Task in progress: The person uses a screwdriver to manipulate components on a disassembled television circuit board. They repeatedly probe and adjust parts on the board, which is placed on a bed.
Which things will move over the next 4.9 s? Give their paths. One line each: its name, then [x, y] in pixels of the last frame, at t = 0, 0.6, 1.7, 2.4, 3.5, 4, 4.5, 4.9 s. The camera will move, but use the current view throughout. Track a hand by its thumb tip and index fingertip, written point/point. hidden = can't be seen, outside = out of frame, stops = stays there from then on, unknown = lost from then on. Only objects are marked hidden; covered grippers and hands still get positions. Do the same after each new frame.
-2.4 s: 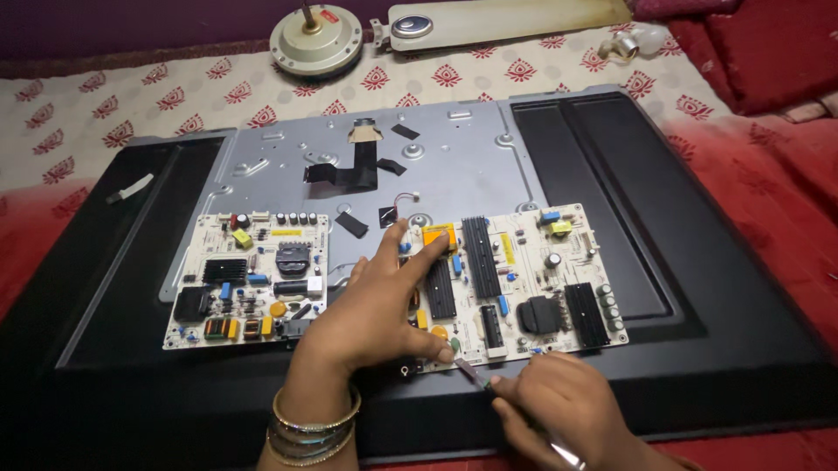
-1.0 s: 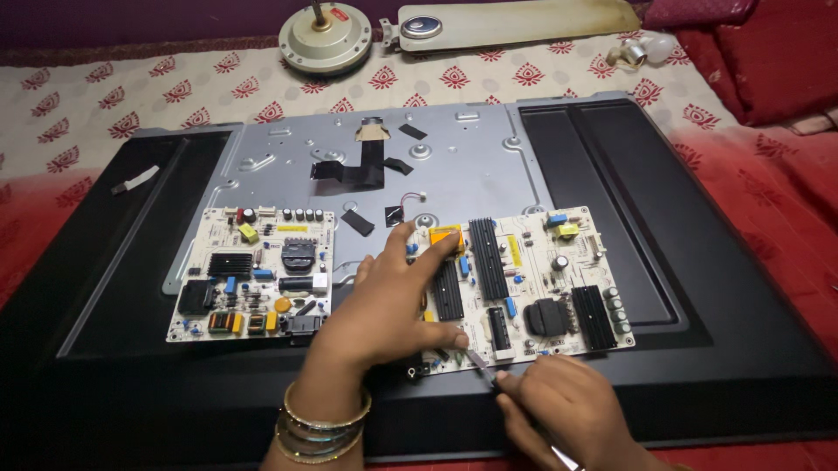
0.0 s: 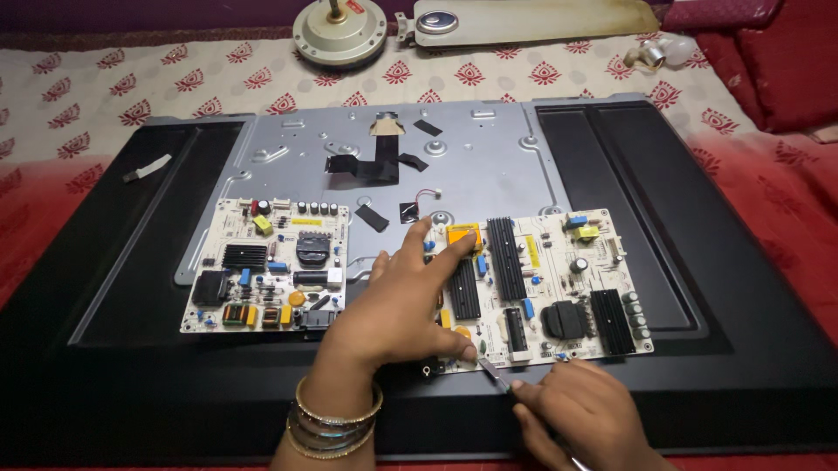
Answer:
green-handled metal screwdriver: [512, 392] [522, 393] [467, 349] [477, 326] [481, 322] [474, 318] [474, 330] [482, 281]
left hand: [470, 366]/[471, 235] [472, 341]/[470, 236] [425, 284]/[422, 222] [431, 297]/[420, 231] [419, 301]/[420, 235] [417, 309]/[421, 234] [416, 308]/[419, 233] [412, 283]/[417, 241]
right hand: [520, 407]/[523, 398] [532, 408]/[533, 394] [481, 371]/[476, 355] [493, 347]/[488, 326] [495, 332]/[491, 317] [487, 328]/[486, 313] [488, 335]/[485, 326] [495, 290]/[491, 276]

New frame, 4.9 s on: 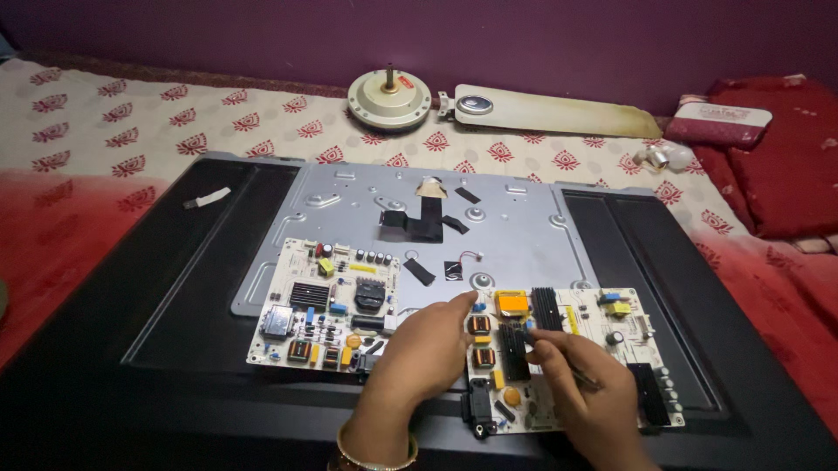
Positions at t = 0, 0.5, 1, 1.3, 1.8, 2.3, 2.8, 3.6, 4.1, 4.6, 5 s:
green-handled metal screwdriver: [530, 340] [523, 343] [522, 346] [514, 341] [513, 346] [522, 353] [671, 399] [627, 456] [657, 461] [666, 467] [660, 464]
left hand: [466, 335]/[469, 295] [460, 332]/[474, 298] [464, 329]/[475, 299] [463, 329]/[474, 299] [462, 330]/[475, 299] [466, 334]/[473, 298] [502, 324]/[491, 283] [536, 388]/[543, 307] [526, 378]/[539, 304] [589, 401]/[570, 313] [613, 434]/[598, 343]
right hand: [546, 350]/[537, 336] [539, 354]/[532, 343] [533, 357]/[528, 354] [521, 363]/[518, 335] [523, 361]/[518, 342] [541, 364]/[525, 351] [694, 415]/[677, 389] outside/[625, 437] outside/[655, 441] outside/[663, 454] [678, 468]/[653, 448]

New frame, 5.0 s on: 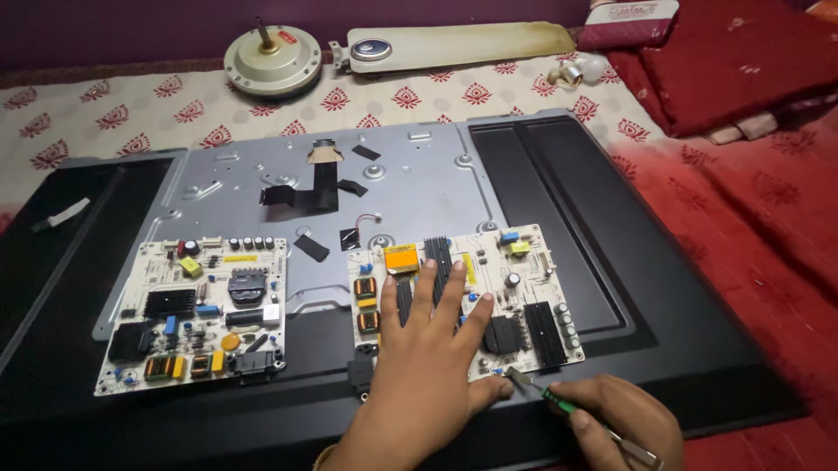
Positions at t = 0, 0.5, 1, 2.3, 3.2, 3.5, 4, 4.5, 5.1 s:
green-handled metal screwdriver: [564, 407] [555, 404] [570, 381] [534, 359] [523, 384] [513, 379] [507, 365] [602, 385] [551, 365]
left hand: [509, 390]/[486, 298] [500, 382]/[485, 302] [508, 386]/[492, 294] [496, 384]/[488, 307] [497, 385]/[484, 309] [493, 387]/[485, 308] [494, 386]/[483, 313] [518, 390]/[502, 296] [517, 380]/[503, 300]
right hand: [579, 409]/[560, 391] [566, 415]/[553, 387] [581, 391]/[568, 369] [536, 386]/[533, 357] [542, 410]/[532, 385] [527, 401]/[520, 386] [516, 393]/[513, 372] [575, 372]/[572, 349] [560, 384]/[555, 360]

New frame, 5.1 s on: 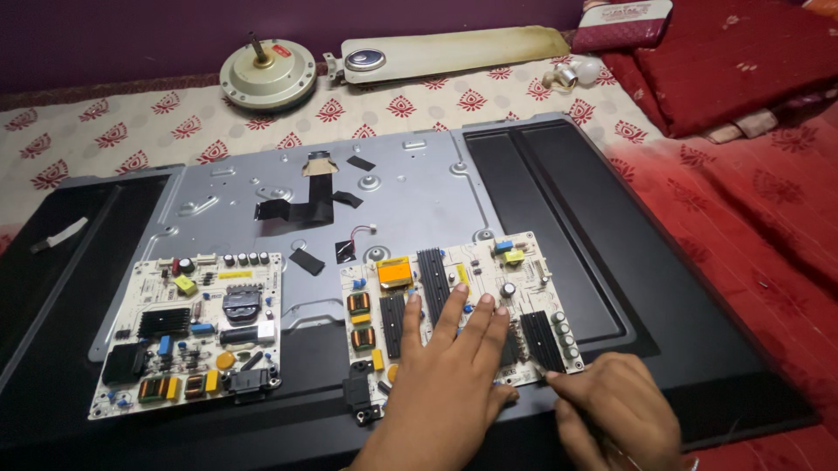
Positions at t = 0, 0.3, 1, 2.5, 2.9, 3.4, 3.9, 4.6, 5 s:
green-handled metal screwdriver: [550, 378] [543, 375] [544, 373] [539, 367] [537, 369] [539, 362] [542, 366] [534, 361] [532, 354]
right hand: [560, 399]/[553, 374] [558, 399]/[549, 375] [558, 396]/[552, 374] [545, 391]/[546, 374] [544, 394]/[544, 375] [553, 390]/[548, 365] [552, 396]/[544, 368] [547, 395]/[541, 365] [543, 390]/[539, 354]

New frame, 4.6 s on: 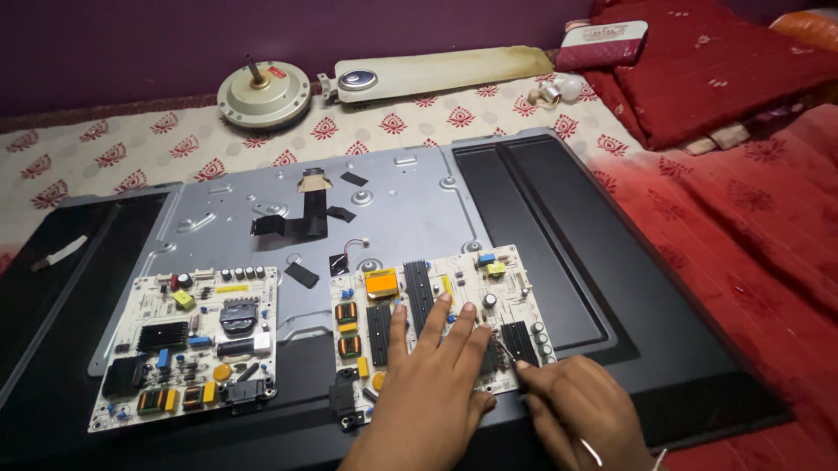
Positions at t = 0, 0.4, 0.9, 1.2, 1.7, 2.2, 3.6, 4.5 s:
left hand: [492, 405]/[484, 330] [490, 400]/[484, 327] [493, 397]/[481, 328] [495, 393]/[485, 319] [493, 394]/[480, 312] [494, 394]/[474, 312] [491, 398]/[469, 325] [492, 401]/[479, 319]
right hand: [532, 396]/[525, 367] [528, 392]/[523, 357] [533, 404]/[521, 363] [537, 395]/[526, 351] [537, 396]/[527, 358] [524, 401]/[528, 382] [512, 394]/[515, 379] [525, 381]/[527, 362]

